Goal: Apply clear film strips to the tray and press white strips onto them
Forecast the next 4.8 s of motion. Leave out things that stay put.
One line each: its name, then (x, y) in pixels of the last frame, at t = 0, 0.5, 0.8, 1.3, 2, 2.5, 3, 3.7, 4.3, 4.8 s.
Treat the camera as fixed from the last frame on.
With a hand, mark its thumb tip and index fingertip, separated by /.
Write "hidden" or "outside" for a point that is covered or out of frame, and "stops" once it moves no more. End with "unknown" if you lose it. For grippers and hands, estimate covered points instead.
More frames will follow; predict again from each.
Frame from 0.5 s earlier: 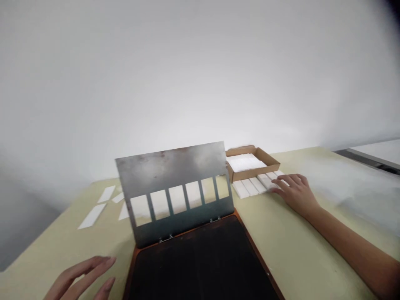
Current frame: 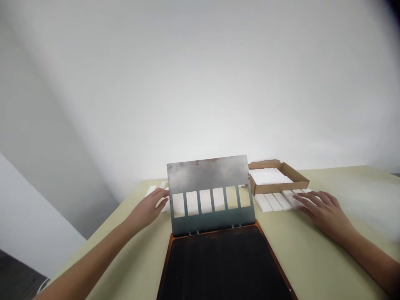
clear backing film sheet: hidden hidden hidden hidden (123, 157) (138, 263) (150, 295) (204, 218) (285, 228) (294, 221)
left hand: (171, 199)/(173, 195) (196, 198)/(194, 191) (197, 198)/(197, 191) unknown
right hand: (302, 205)/(294, 197) (302, 206)/(295, 199) (303, 207)/(295, 199) (301, 207)/(295, 201) (300, 192)/(299, 180) (191, 220)/(194, 180) (182, 230)/(185, 234) (272, 168)/(273, 178) (388, 145)/(399, 169) outside

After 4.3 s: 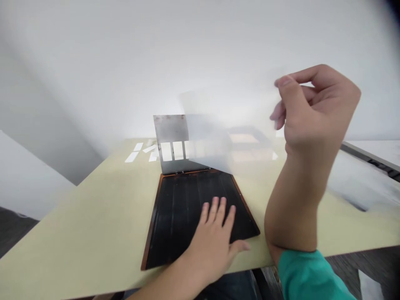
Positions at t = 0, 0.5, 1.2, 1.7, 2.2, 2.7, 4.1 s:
clear backing film sheet: (231, 137) (236, 133) (170, 191) (159, 191) (150, 189) (150, 187) (183, 191)
left hand: (244, 233)/(231, 201) (256, 248)/(259, 233) (165, 124)/(169, 124) (165, 144)/(167, 149) (166, 146)/(173, 150) (168, 147)/(179, 141) (139, 143)/(161, 158)
right hand: (282, 81)/(279, 91) (301, 69)/(293, 87) (177, 128)/(179, 140) (172, 137)/(175, 147) (168, 159)/(180, 160) (169, 148)/(179, 156) (200, 134)/(209, 157)

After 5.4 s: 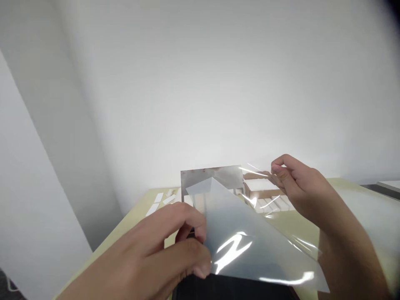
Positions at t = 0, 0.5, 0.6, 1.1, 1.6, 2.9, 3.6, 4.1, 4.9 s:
clear backing film sheet: (259, 229) (248, 209) (246, 207) (295, 273) (312, 277) (308, 280) stops
translucent film strip: hidden hidden hidden (176, 259) (192, 234) outside (192, 287) (192, 295) (192, 295)
translucent film strip: hidden hidden hidden hidden hidden outside (210, 288) (211, 284) (210, 284)
translucent film strip: hidden hidden hidden hidden hidden outside (225, 286) (227, 282) (229, 281)
right hand: (276, 166)/(277, 179) (277, 165)/(277, 176) (276, 167)/(277, 177) (303, 222)/(310, 232) (327, 237)/(328, 240) outside/(212, 281) outside/(210, 269) (224, 293)/(219, 260) (226, 295)/(219, 261)

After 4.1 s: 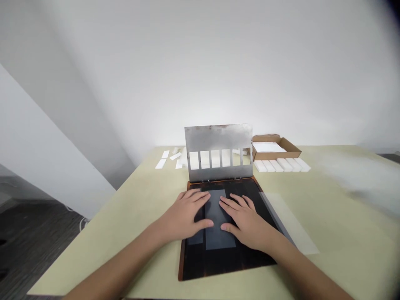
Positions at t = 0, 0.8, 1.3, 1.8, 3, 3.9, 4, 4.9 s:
clear backing film sheet: (297, 222) (297, 222) (297, 222) (297, 222) (297, 222) (290, 217) (288, 216) (286, 208)
translucent film strip: (196, 225) (196, 225) (196, 225) (195, 220) (195, 216) (197, 218) stops
translucent film strip: (212, 219) (211, 220) (210, 217) (209, 210) stops
translucent film strip: (225, 218) (227, 218) (223, 215) (222, 212) (223, 212) (221, 208) stops
left hand: (211, 220)/(211, 194) (212, 214)/(212, 201) (209, 208)/(210, 197) (203, 200)/(202, 194) (199, 199)/(199, 192) (195, 189)/(200, 169) (197, 183)/(204, 160) (208, 181)/(220, 155)
right hand: (222, 225)/(219, 204) (224, 226)/(219, 204) (223, 220)/(219, 206) (225, 217)/(219, 204) (220, 219)/(220, 205) (275, 199)/(272, 190) (274, 198)/(272, 189) (282, 189)/(283, 185)

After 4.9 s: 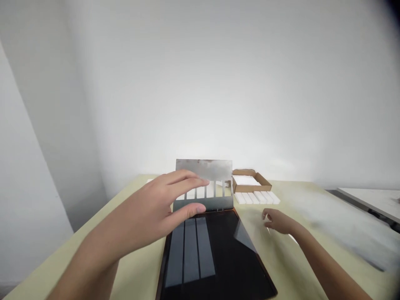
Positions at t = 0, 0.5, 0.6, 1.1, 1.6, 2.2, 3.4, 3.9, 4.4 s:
clear backing film sheet: (266, 242) (236, 231) (233, 232) (226, 224) (230, 228) (239, 229) (293, 227) (344, 238) (353, 220)
left hand: (199, 206)/(208, 186) (219, 196)/(224, 198) (214, 197)/(217, 204) (214, 199)/(216, 203) (209, 204)/(234, 208) (208, 205)/(236, 208) unknown
right hand: (261, 222)/(262, 217) (231, 202)/(232, 211) (230, 203)/(230, 213) (221, 204)/(220, 209) (222, 206)/(223, 213) (229, 204)/(227, 213) (241, 180)/(239, 189) (314, 198)/(313, 196) unknown

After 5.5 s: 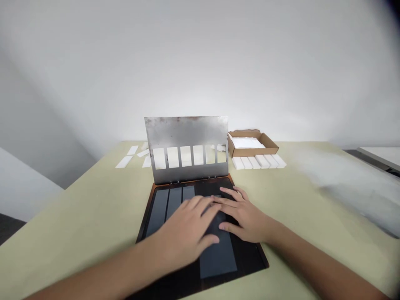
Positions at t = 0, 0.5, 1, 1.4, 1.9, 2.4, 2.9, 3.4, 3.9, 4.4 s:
translucent film strip: (209, 246) (209, 232) (205, 233) (206, 226) (206, 224) (206, 224) (206, 220) stops
translucent film strip: (225, 243) (224, 228) (225, 227) (223, 226) (223, 225) (222, 222) (220, 216) stops
left hand: (220, 241)/(223, 214) (215, 244)/(208, 201) (210, 247)/(208, 201) (210, 214)/(206, 196) (205, 212)/(206, 193) (205, 205)/(203, 192) (204, 203)/(202, 189) stops
right hand: (220, 227)/(212, 206) (221, 240)/(214, 202) (222, 241)/(216, 202) (223, 238)/(216, 200) (224, 238)/(216, 202) (223, 231)/(216, 200) (222, 222)/(217, 198) stops

